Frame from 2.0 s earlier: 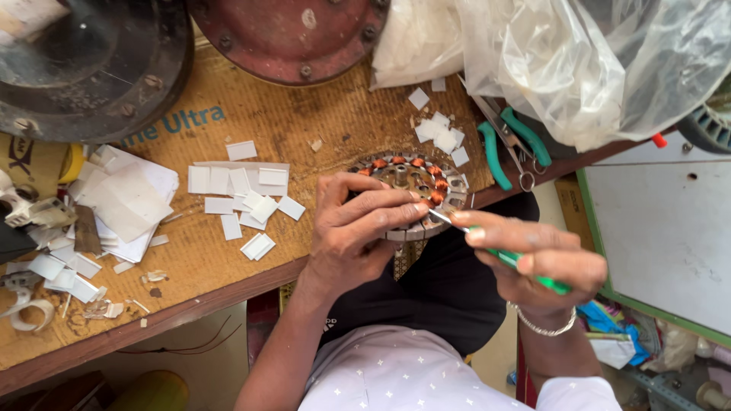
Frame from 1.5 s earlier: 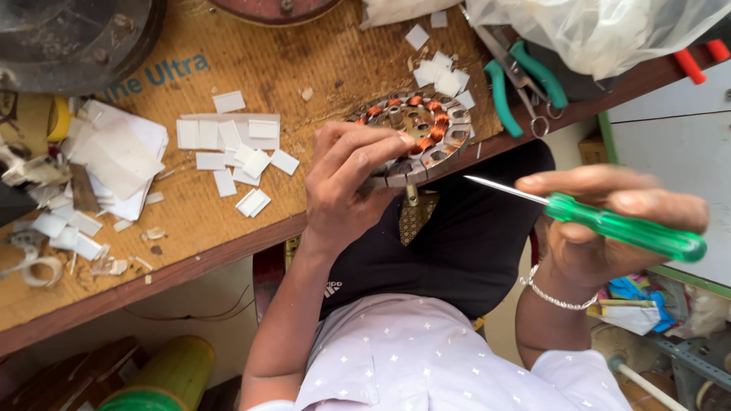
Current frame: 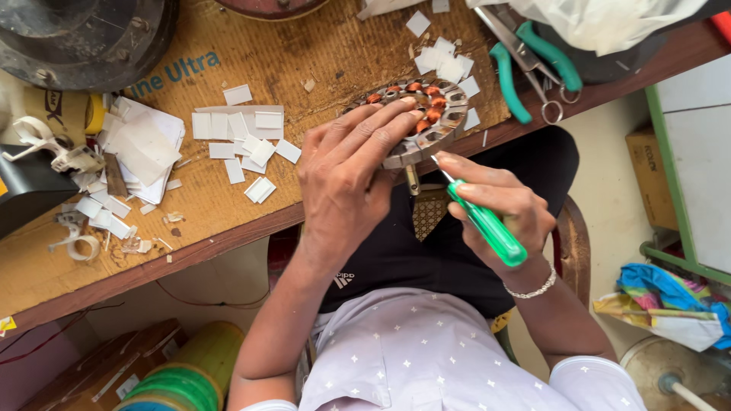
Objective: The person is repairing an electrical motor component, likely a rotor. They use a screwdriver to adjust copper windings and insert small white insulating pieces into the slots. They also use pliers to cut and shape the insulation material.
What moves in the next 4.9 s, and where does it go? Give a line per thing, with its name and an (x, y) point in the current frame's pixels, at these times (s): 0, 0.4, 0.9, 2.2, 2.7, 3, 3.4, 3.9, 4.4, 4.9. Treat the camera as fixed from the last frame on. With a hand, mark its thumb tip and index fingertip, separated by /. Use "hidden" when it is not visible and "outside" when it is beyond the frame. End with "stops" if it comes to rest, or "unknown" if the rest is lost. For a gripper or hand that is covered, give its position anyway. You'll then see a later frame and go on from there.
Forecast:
motor stator with copper windings: (409, 121) (414, 126) (418, 134) (356, 79) (356, 82) (360, 88) (366, 108) (356, 108) (365, 112) (341, 109)
green-handled screwdriver: (476, 211) (584, 200) (548, 206) hidden (346, 50) stops
left hand: (385, 159)/(412, 109) (414, 162)/(404, 137) (394, 178)/(413, 138) (341, 118)/(346, 81) (352, 114)/(292, 74) (354, 130)/(320, 103) (359, 150)/(336, 119) (365, 140)/(305, 94) (371, 150)/(341, 112) (349, 143)/(325, 94)
right hand: (445, 202)/(467, 180) (584, 224)/(578, 182) (554, 214)/(543, 195) (440, 106)/(437, 87) (380, 118)/(367, 114) (390, 127)/(376, 121) (395, 139)/(380, 146) (381, 154)/(374, 148) (384, 145)/(371, 142) (379, 166)/(387, 101)

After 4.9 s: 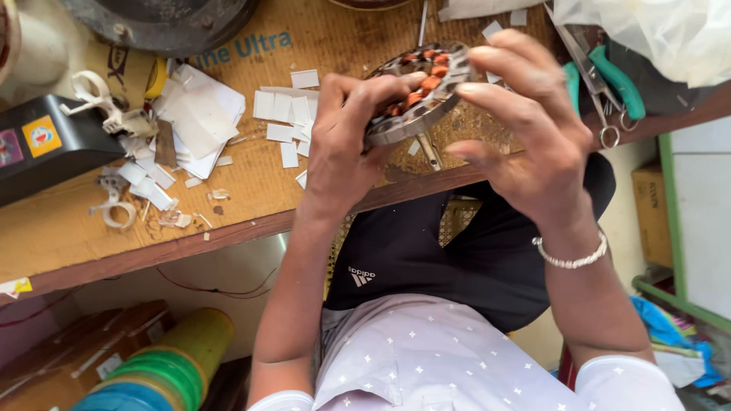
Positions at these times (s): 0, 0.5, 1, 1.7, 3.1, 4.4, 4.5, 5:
motor stator with copper windings: (416, 92) (395, 96) (383, 81) (384, 89) (388, 86) (402, 117) (409, 123) (412, 118)
green-handled screwdriver: (421, 37) (421, 37) (421, 37) (421, 37) (421, 37) (487, 107) (479, 135) (533, 107)
left hand: (403, 129)/(403, 75) (383, 120)/(387, 65) (401, 127)/(364, 74) (401, 132)/(375, 87) (383, 128)/(382, 89) (378, 145)/(388, 109) (386, 149)/(396, 116) (415, 158)/(412, 106)
right hand: (449, 153)/(473, 90) (402, 127)/(411, 75) (390, 124)/(403, 66) (401, 117)/(413, 79) (407, 101)/(415, 83) (506, 138)/(502, 100) (478, 145)/(489, 101) (528, 133)/(551, 93)

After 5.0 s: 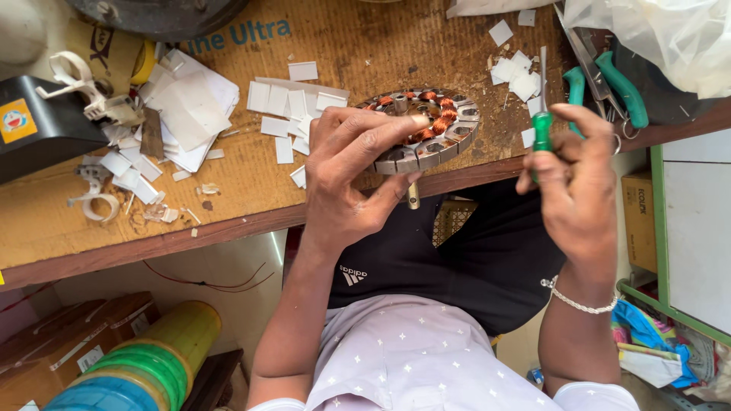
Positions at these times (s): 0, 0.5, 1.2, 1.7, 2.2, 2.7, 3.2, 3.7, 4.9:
motor stator with copper windings: (418, 130) (423, 138) (419, 137) (422, 129) (424, 127) (431, 137) (434, 130) (427, 125) (421, 138)
green-handled screwdriver: (543, 123) (608, 185) (494, 169) (494, 150) (497, 153) (574, 170) (573, 173) (546, 197) (512, 158)
left hand: (417, 172)/(420, 118) (412, 168)/(437, 130) (431, 168)/(420, 126) (434, 159)/(419, 129) (422, 154)/(416, 132) (427, 173)/(432, 134) (430, 171)/(448, 131) (416, 158)/(439, 129) (404, 169)/(414, 146)
right hand: (536, 150)/(563, 109) (612, 209)/(595, 170) (481, 185)/(485, 154) (480, 165)/(497, 134) (487, 171)/(498, 138) (602, 179)/(563, 151) (576, 183)/(560, 159) (566, 203)/(531, 189) (501, 156)/(502, 143)

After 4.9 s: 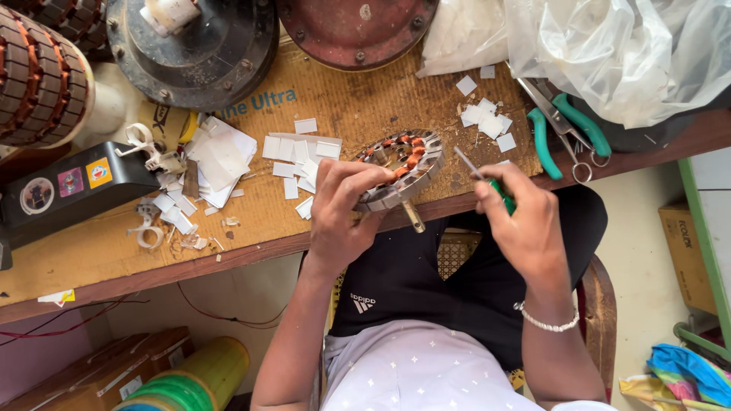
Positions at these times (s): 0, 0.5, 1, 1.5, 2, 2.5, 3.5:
motor stator with copper windings: (396, 169) (391, 171) (404, 157) (408, 155) (403, 150) (407, 149) (418, 152)
green-handled screwdriver: (491, 185) (406, 115) stops
teal-handled pliers: (557, 126) (557, 126) (557, 126) (557, 126) (566, 126) (552, 126) (497, 232)
left hand: (388, 196)/(387, 174) (374, 205)/(374, 187) (393, 188)/(396, 168) (398, 181)/(398, 163) (401, 175)/(391, 159) (405, 171)/(395, 158) (402, 184)/(406, 158)
right hand: (478, 183)/(481, 172) (527, 121)/(545, 107) (537, 169)/(573, 80) (550, 159)/(593, 84) (545, 142)/(600, 111) (587, 133)/(589, 117) (488, 248)/(488, 212)

